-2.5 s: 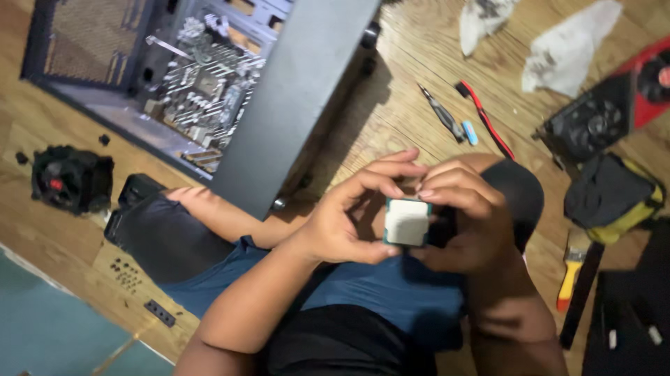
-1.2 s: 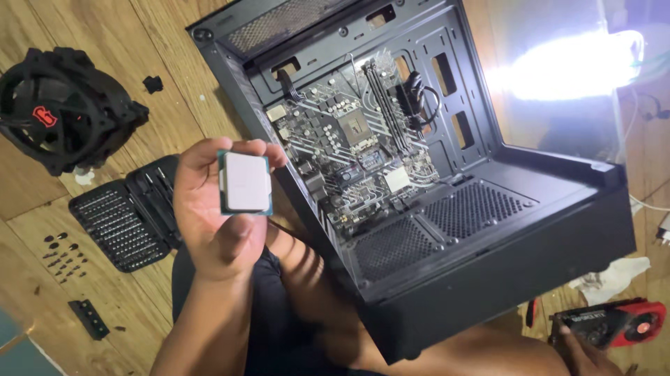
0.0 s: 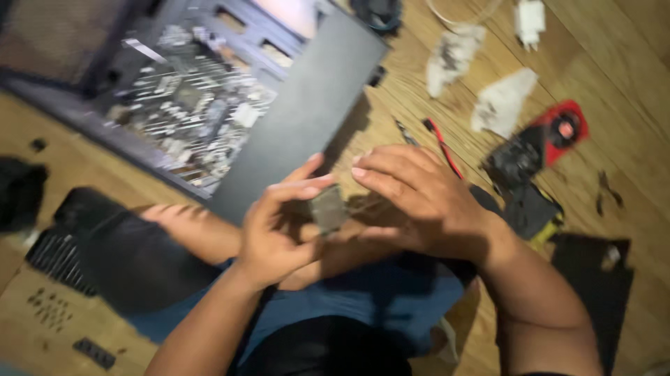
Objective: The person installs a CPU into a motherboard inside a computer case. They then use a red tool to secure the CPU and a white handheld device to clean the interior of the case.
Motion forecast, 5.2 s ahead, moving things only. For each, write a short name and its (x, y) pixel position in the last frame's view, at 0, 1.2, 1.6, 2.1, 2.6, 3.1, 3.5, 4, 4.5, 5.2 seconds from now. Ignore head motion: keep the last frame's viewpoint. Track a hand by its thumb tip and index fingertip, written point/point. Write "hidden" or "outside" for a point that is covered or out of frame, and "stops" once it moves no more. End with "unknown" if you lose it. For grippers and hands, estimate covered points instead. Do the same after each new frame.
square silver CPU chip: (329, 210) (205, 76) (196, 96) (176, 96) (181, 113) (192, 125) (185, 124) (178, 101) (213, 103) (213, 115)
left hand: (330, 239)/(313, 196) (260, 230)/(251, 205) (252, 231)/(250, 204) (156, 160)/(143, 136) (162, 110)/(174, 100) (173, 113)/(178, 110) (168, 106)/(181, 102) (164, 79)/(170, 79) (194, 89)/(203, 91) (192, 112)/(205, 104)
right hand: (369, 234)/(365, 173) (228, 88)/(179, 41) (214, 107)/(170, 79) (204, 110)/(136, 51) (202, 122)/(134, 19) (218, 135)/(160, 37) (228, 54)/outside (249, 35)/outside (240, 37)/outside (226, 38)/(234, 26)

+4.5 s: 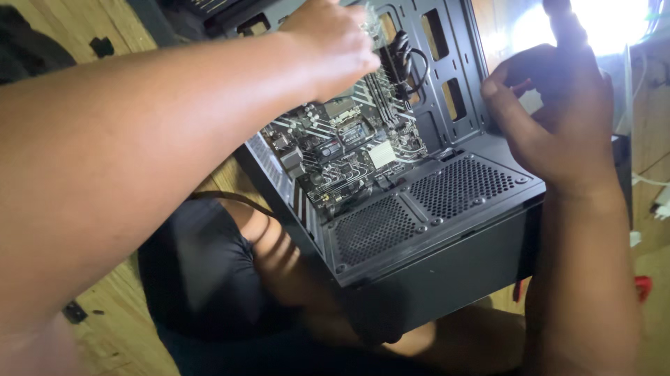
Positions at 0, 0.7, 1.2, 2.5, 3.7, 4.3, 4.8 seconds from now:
square silver CPU chip: (354, 92) (331, 95) (330, 98) (329, 98) (335, 98) stops
left hand: (345, 65)/(347, 67) (314, 79)/(331, 77) (325, 71)/(329, 79) (323, 80)/(325, 82) (356, 89)/(331, 32) (324, 70)/(336, 53) (329, 59)/(339, 49)
right hand: (492, 86)/(551, 11) (484, 83)/(503, 75) (485, 81)/(518, 6) (453, 95)/(462, 33) (462, 78)/(474, 26) (460, 80)/(474, 32) (459, 79)/(468, 31)

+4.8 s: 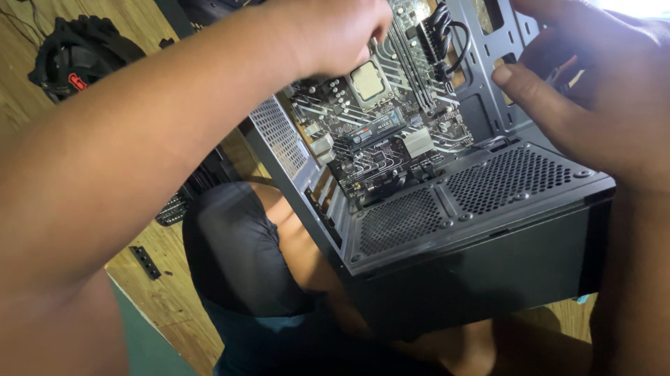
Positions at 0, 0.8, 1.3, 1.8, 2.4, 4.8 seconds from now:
metal CPU socket lever: hidden (309, 19) (314, 55) (336, 90) (369, 94) hidden
left hand: (364, 49)/(377, 37) (264, 32)/outside (248, 30)/outside (245, 30)/outside (242, 28)/outside (315, 59)/(313, 25)
right hand: (503, 68)/(519, 8) (531, 90)/(543, 89) (380, 57)/(410, 74) (388, 93)/(406, 107) (401, 104)/(427, 120) (629, 246)/(609, 223)

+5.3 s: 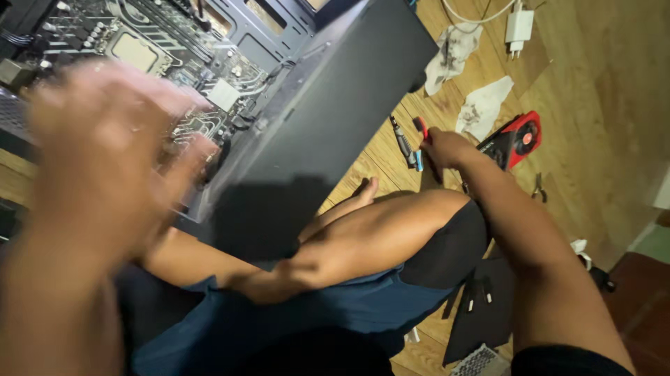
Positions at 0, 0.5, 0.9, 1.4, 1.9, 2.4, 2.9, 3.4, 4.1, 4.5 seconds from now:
red and black toothbrush-style brush: (428, 141) (475, 172) (473, 178) (447, 202) (72, 10) (101, 41) (97, 15) (116, 26) (110, 23) (116, 34)
left hand: (188, 149)/(189, 116) (486, 183)/(481, 143) (472, 145)/(474, 140) (453, 229)/(444, 216) outside outside outside outside outside outside
right hand: (423, 145)/(430, 140) (477, 178)/(469, 163) (477, 190)/(477, 172) (456, 208)/(440, 202) (128, 26)/outside (145, 34)/(108, 33) (132, 15)/(111, 0) (141, 22)/(126, 11) (136, 16)/(120, 5) (135, 27)/(118, 17)

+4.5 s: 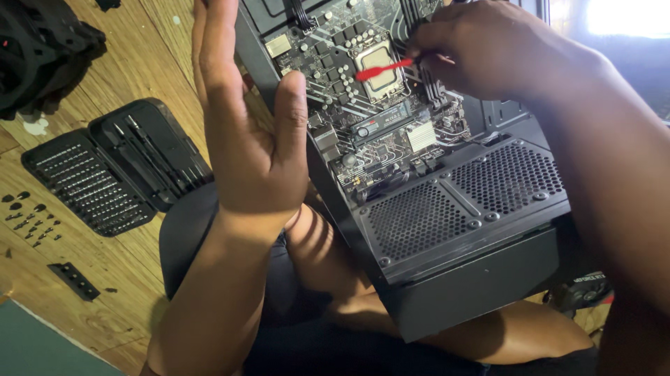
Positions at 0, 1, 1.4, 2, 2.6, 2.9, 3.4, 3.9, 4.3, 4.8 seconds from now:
red and black toothbrush-style brush: (403, 64) (397, 59) (420, 21) (402, 40) (438, 63) (437, 97) (425, 100) (436, 63) (443, 63) (430, 66)
left hand: (300, 78)/(227, 18) (292, 81)/(223, 29) (294, 82)/(224, 23) (288, 88)/(226, 28) (362, 124)/(311, 64) (388, 121)/(377, 115) (354, 109)/(364, 103) (355, 94)/(334, 102) (339, 75)/(317, 29) (351, 75)/(323, 26)
right hand: (426, 67)/(413, 46) (424, 62)/(412, 46) (447, 32)/(439, 20) (444, 40)/(426, 32) (476, 58)/(464, 56) (461, 87)/(444, 85) (454, 109)/(435, 95) (466, 77)/(455, 55) (494, 46)/(460, 34) (473, 55)/(439, 40)

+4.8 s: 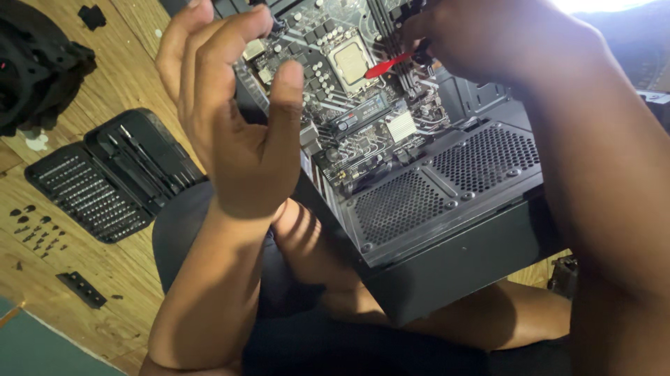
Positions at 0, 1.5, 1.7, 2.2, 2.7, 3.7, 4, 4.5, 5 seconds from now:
red and black toothbrush-style brush: (400, 60) (378, 30) (359, 41) (359, 51) (378, 90) outside outside (536, 183) outside
left hand: (299, 63)/(266, 21) (300, 74)/(271, 26) (284, 75)/(267, 32) (281, 82)/(264, 39) (293, 78)/(272, 36) (279, 84)/(264, 56) (285, 107)/(270, 76) (609, 319)/(631, 280) (560, 372)/(551, 318)
right hand: (439, 45)/(406, 35) (414, 35)/(394, 24) (392, 44)/(372, 32) (388, 59)/(375, 46) (405, 80)/(388, 75) (496, 46)/(466, 30) outside (559, 184)/(567, 174) outside

